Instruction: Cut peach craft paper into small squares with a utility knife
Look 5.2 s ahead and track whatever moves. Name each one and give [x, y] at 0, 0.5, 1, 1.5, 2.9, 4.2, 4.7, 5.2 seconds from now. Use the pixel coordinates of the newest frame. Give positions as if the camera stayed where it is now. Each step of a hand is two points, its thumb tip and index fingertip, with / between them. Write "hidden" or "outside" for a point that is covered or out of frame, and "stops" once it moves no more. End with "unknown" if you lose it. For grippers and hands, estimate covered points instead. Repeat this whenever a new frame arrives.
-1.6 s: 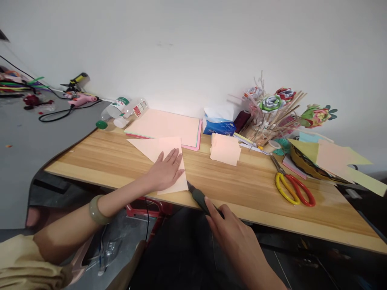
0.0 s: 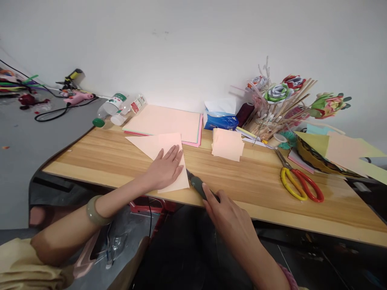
dark green utility knife: [201, 188] [201, 202] [201, 198] [200, 195] [197, 183] [196, 185] [195, 182] [194, 175]
folded peach paper sheet: [166, 156] [164, 167] [165, 167] [165, 166] [165, 166] [165, 174] stops
right hand: [209, 202]/[205, 186] [210, 218]/[206, 199] [209, 214]/[205, 196] [210, 212]/[205, 194] [212, 202]/[201, 181] [212, 204]/[199, 183] [211, 202]/[198, 181] [202, 190]/[197, 174]

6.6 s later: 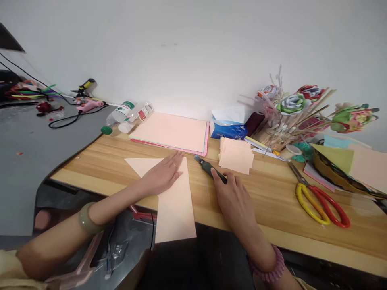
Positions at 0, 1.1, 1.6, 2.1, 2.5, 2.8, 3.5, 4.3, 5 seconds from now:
dark green utility knife: [210, 169] [222, 180] stops
folded peach paper sheet: [168, 183] [170, 183] [169, 183] [168, 182] [168, 182] [170, 182] [175, 182] [168, 213] [174, 191]
peach paper offcut strip: [173, 224] hidden outside [378, 160] [378, 168] stops
left hand: [182, 173]/[183, 156] [174, 157]/[178, 155] unknown

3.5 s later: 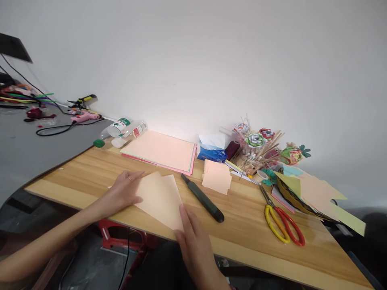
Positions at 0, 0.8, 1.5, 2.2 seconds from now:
folded peach paper sheet: [160, 198] [149, 230] [158, 207] [164, 195]
left hand: [141, 195]/[144, 173] [123, 237]/[143, 218] [128, 206]/[128, 206] [123, 193]/[121, 173]
right hand: [182, 228]/[180, 205] [192, 265]/[175, 245] [188, 214]/[188, 215] [194, 212]/[201, 198]

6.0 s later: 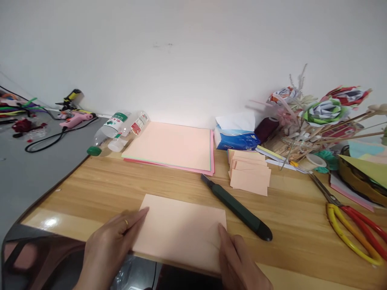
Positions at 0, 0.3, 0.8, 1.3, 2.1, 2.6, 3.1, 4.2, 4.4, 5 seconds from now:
folded peach paper sheet: [180, 230] [178, 230] [176, 230] [177, 232] [179, 232] [180, 229] [181, 229] [185, 226] [187, 225] [183, 227]
left hand: [140, 220]/[146, 210] [136, 220]/[141, 210] [133, 220]/[137, 211] [133, 226]/[135, 215] [133, 227]/[140, 213] [134, 224]/[142, 211] [136, 218]/[143, 208] [166, 231]/[176, 214] [162, 228]/[173, 217] [165, 229]/[176, 212]

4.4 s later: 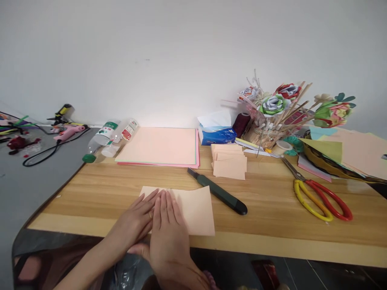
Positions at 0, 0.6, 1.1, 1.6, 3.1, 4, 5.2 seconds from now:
folded peach paper sheet: [177, 211] [174, 213] [172, 212] [172, 214] [171, 214] [189, 235] [181, 219]
left hand: [156, 216]/[166, 207] [158, 216]/[167, 202] [188, 239]/[183, 203] [151, 250]/[156, 220] [133, 257]/[143, 234] [154, 250]/[167, 236] [165, 228]/[166, 213]
right hand: [126, 248]/[157, 198] [142, 253]/[174, 202] [201, 236]/[208, 210] [195, 240]/[207, 209] outside/[141, 215] [207, 280]/[198, 278] [201, 220]/[199, 204]

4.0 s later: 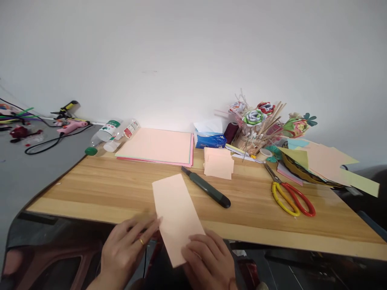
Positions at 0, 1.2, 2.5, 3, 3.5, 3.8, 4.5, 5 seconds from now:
folded peach paper sheet: [179, 218] [174, 206] [173, 206] [175, 206] [174, 206] [175, 202] [177, 202] [179, 200]
left hand: [147, 231]/[160, 220] [159, 212]/[160, 200] [153, 205]/[162, 197] [152, 209]/[161, 194] [153, 208]/[161, 195] [160, 200]/[163, 194] [161, 205]/[165, 198] [156, 226]/[165, 204]
right hand: [192, 250]/[184, 249] [190, 207]/[190, 196] [188, 210]/[183, 199] [187, 208]/[184, 199] [189, 207]/[183, 197] [194, 198]/[184, 191] [195, 197]/[186, 189] [152, 227]/[166, 197]

